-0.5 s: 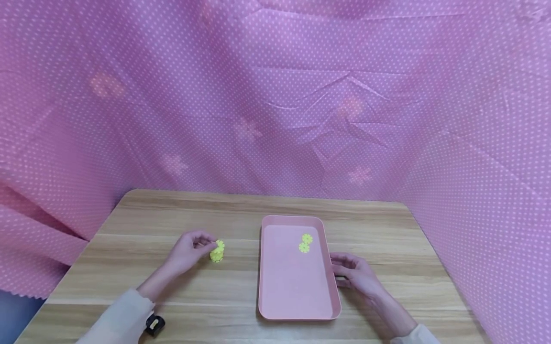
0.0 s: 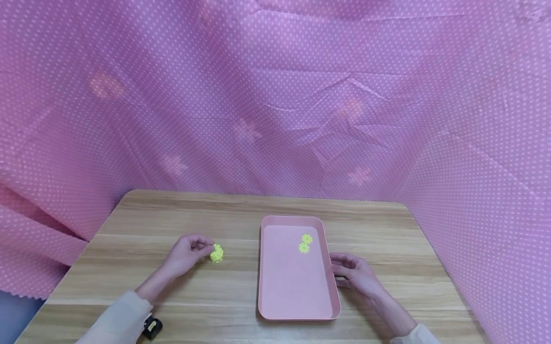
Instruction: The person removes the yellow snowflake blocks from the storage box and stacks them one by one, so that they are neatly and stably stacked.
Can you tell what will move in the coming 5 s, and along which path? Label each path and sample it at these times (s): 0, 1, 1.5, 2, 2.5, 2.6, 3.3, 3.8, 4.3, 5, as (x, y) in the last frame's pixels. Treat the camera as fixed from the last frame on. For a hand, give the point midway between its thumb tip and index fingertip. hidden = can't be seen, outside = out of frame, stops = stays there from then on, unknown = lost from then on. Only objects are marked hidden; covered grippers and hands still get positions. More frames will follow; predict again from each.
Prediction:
left hand: (210, 247) (211, 243) (213, 248) (222, 248) (254, 247) (262, 247) (291, 251) (301, 251) (303, 257) (305, 255)

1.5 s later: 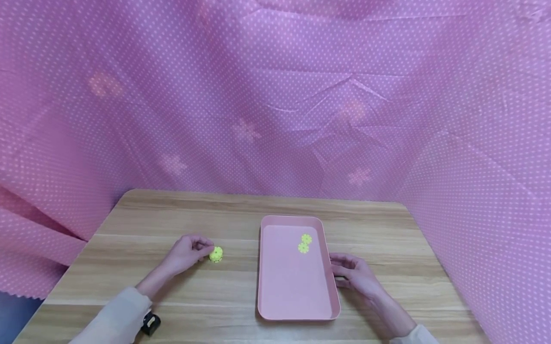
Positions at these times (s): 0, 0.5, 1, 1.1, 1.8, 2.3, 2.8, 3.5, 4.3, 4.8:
yellow snowflake block: (303, 247) (303, 247) (303, 247) (303, 247) (303, 247) (303, 247) (303, 247) (306, 258) stops
left hand: (209, 248) (218, 249) (251, 248) (258, 249) (288, 254) (299, 254) (301, 261) stops
right hand: (325, 261) (330, 273) (331, 273) (330, 273) (328, 269) (328, 266) (328, 274) (327, 270) stops

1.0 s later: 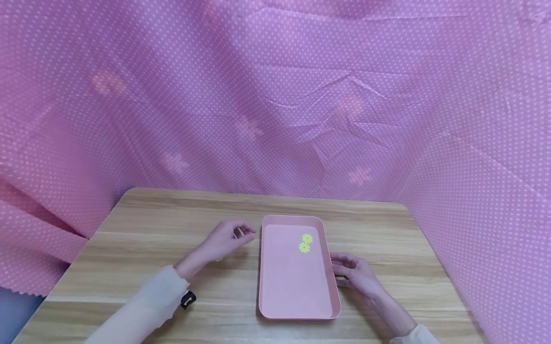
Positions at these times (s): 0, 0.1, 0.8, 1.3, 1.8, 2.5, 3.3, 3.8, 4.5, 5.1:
yellow snowflake block: (304, 247) (304, 247) (304, 247) (304, 247) (304, 247) (302, 246) (301, 244) (299, 245) (294, 244) (291, 234)
left hand: (251, 236) (258, 237) (286, 242) (297, 243) (298, 249) (300, 246) (299, 248) (297, 249) (290, 243) (287, 234)

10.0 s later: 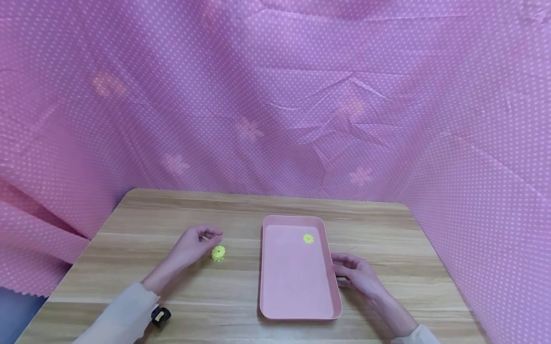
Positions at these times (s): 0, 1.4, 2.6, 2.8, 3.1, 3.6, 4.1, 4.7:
left hand: (218, 236) (283, 228) (304, 236) (304, 235) (304, 239) (305, 240) (304, 242) (300, 245)

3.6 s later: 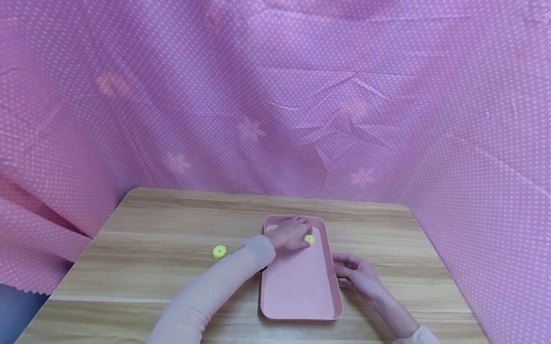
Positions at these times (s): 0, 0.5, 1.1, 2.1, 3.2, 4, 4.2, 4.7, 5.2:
yellow snowflake block: (309, 239) (308, 241) (305, 243) (297, 245) (286, 236) (255, 233) (244, 234) (226, 241) (221, 246)
left hand: (306, 239) (305, 242) (301, 244) (292, 242) (279, 234) (247, 231) (236, 232) (219, 239) (214, 245)

